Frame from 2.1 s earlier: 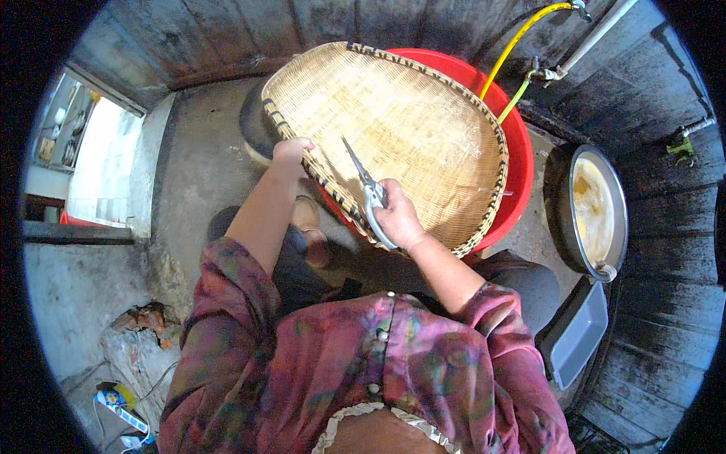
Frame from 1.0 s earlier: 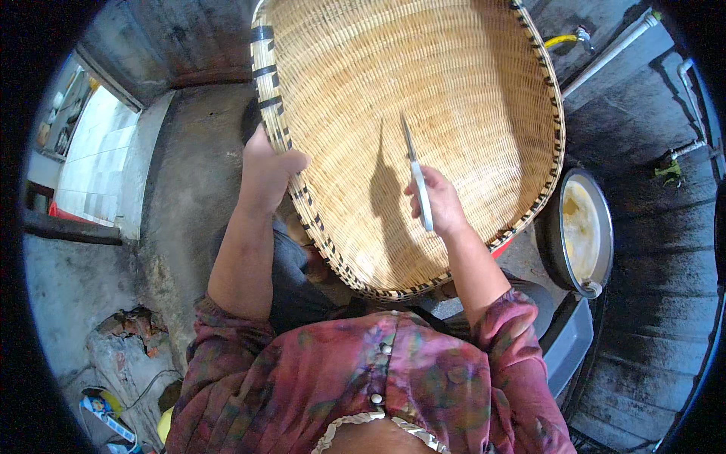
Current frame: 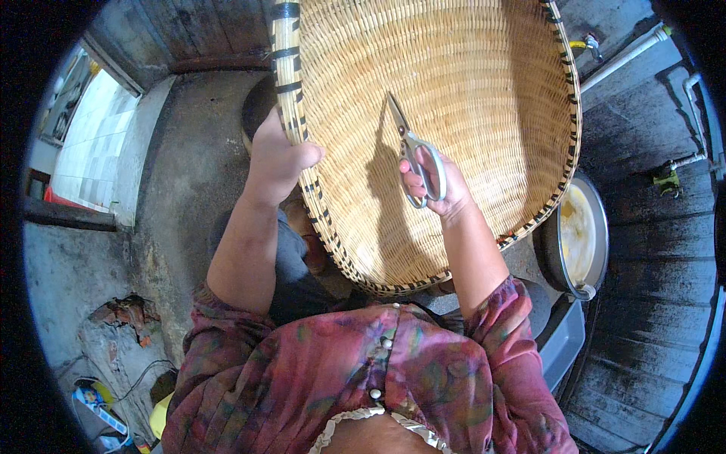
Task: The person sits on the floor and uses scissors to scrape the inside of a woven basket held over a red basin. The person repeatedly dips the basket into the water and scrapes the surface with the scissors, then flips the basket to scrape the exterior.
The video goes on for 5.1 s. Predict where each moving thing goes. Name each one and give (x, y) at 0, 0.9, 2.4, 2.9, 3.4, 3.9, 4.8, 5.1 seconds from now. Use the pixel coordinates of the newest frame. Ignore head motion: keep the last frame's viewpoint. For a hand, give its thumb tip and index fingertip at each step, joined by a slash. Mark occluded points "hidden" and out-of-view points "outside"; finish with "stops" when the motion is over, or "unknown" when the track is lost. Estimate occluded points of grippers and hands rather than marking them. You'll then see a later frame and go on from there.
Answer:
grey-handled scissors: (410, 145) (395, 161) (390, 174) (369, 169) (363, 159) (380, 184) (395, 182) (397, 175)
right hand: (423, 151)/(417, 151) (407, 167)/(400, 169) (398, 180)/(390, 181) (381, 178)/(374, 178) (375, 173)/(371, 175) (389, 193)/(384, 192) (406, 189)/(403, 193) (406, 183)/(403, 183)

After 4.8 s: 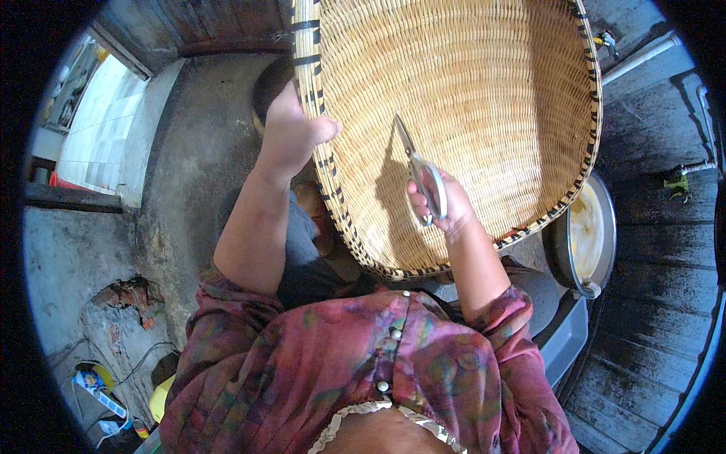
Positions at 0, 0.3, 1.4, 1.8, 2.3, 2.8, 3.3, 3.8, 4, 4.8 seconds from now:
woven bamboo basket: (447, 110) (446, 112) (446, 114) (447, 115) (445, 117) (445, 118) (446, 119) (446, 120) (443, 121) (444, 126)
grey-handled scissors: (414, 163) (416, 157) (431, 176) (438, 180) (437, 171) (433, 165) (433, 163) (429, 170) (434, 180) (415, 222)
right hand: (425, 171)/(422, 174) (425, 165)/(422, 165) (436, 178)/(433, 180) (442, 178)/(437, 178) (441, 174)/(438, 176) (439, 171)/(436, 174) (438, 171)/(435, 172) (434, 177)/(431, 178) (438, 183)/(435, 184) (419, 223)/(416, 221)

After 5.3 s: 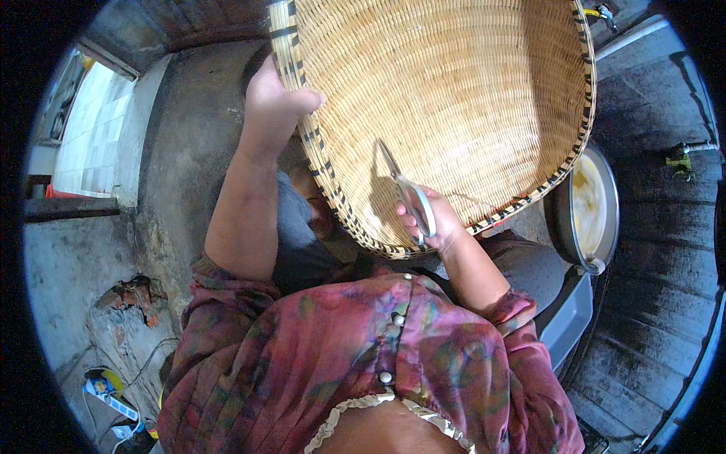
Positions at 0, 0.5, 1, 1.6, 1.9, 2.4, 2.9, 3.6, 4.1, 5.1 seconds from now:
grey-handled scissors: (402, 185) (396, 153) (436, 163) (446, 170) (457, 138) (461, 145) (457, 154) (434, 143) (444, 122) (464, 143)
right hand: (411, 192)/(407, 192) (407, 161)/(403, 166) (441, 166)/(438, 169) (449, 165)/(444, 168) (460, 140)/(457, 145) (462, 144)/(458, 149) (459, 151)/(453, 153) (436, 148)/(434, 148) (447, 127)/(444, 131) (468, 141)/(464, 145)

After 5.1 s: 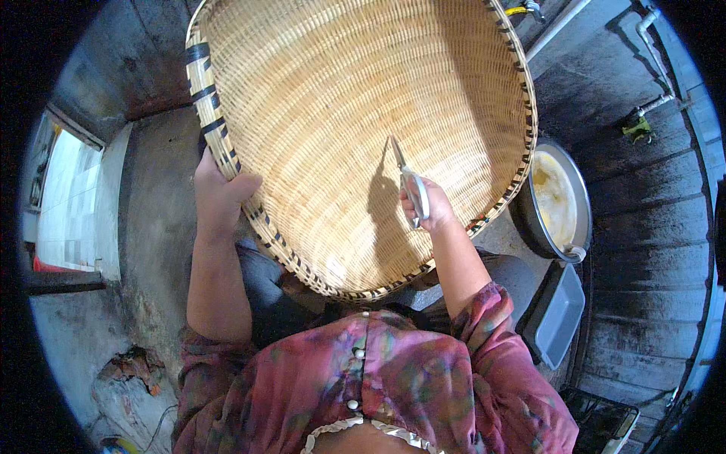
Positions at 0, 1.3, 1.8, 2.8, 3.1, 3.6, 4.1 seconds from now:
woven bamboo basket: (365, 136) (360, 140) (386, 149) (396, 148) (403, 161) (387, 196) (357, 149)
grey-handled scissors: (407, 178) (496, 191) (483, 182) (489, 187) (494, 183) (500, 188) (500, 185)
left hand: (255, 174)/(245, 137) (285, 114)/(280, 102) (422, 243)/(409, 210) (393, 255)/(387, 245) (395, 258)/(391, 248) (304, 248)/(301, 220) (281, 165)/(246, 139)
right hand: (410, 176)/(408, 180) (498, 191)/(492, 190) (486, 185)/(480, 181) (490, 191)/(484, 184) (496, 188)/(489, 177) (501, 195)/(496, 185) (501, 193)/(496, 182)

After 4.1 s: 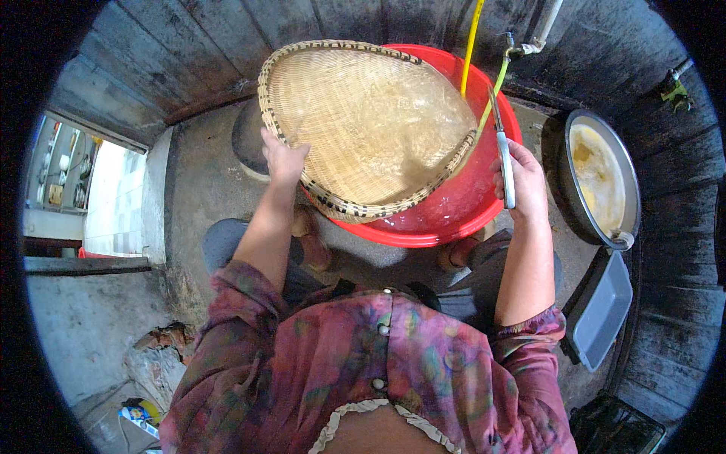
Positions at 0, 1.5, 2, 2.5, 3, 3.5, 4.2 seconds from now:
grey-handled scissors: (503, 143) (451, 169) (370, 164) (366, 163) (363, 177) (363, 182) (376, 181)
left hand: (295, 148)/(262, 129) (306, 148)/(298, 134) (299, 142)/(289, 136) (296, 142)/(291, 130) (303, 142)/(294, 133) (311, 139)/(300, 130) (300, 141)/(292, 132)
right hand: (502, 151)/(499, 141) (448, 174)/(457, 171) (372, 166)/(371, 163) (369, 165)/(369, 161) (366, 177)/(366, 173) (363, 184)/(367, 181) (377, 183)/(382, 180)

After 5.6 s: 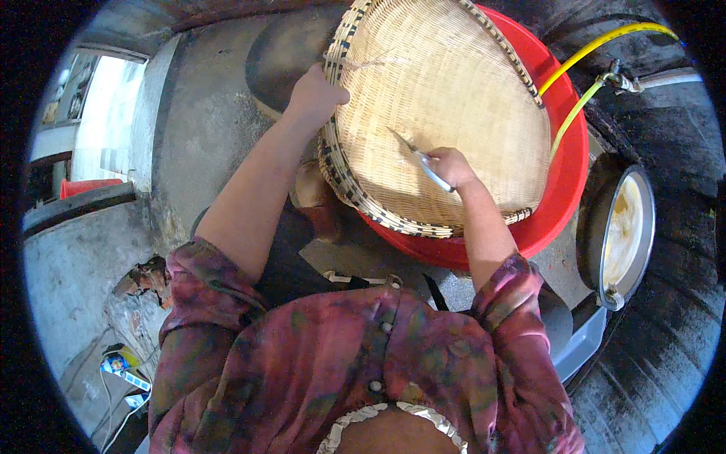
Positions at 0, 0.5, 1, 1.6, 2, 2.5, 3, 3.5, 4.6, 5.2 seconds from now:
woven bamboo basket: (433, 113) (435, 114) (441, 109) (474, 104) (480, 107) (478, 109) (479, 108) (478, 110) (475, 111) (472, 112)
grey-handled scissors: (420, 158) (418, 166) (404, 168) (414, 150) (423, 158) (422, 160) (414, 155) (392, 164) (415, 167) (434, 157)
left hand: (343, 94)/(331, 76) (343, 96)/(333, 75) (354, 70)/(352, 23) (372, 81)/(382, 19) (380, 84)/(395, 24) (381, 83)/(395, 23) (378, 79)/(394, 23) (388, 83)/(404, 29) (382, 86)/(394, 32) (380, 91)/(392, 33)
right hand: (426, 163)/(430, 157) (423, 171)/(428, 166) (416, 178)/(413, 164) (415, 159)/(415, 146) (429, 167)/(432, 154) (425, 166)/(428, 151) (420, 164)/(424, 151) (400, 174)/(402, 159) (420, 176)/(423, 161) (439, 166)/(445, 157)

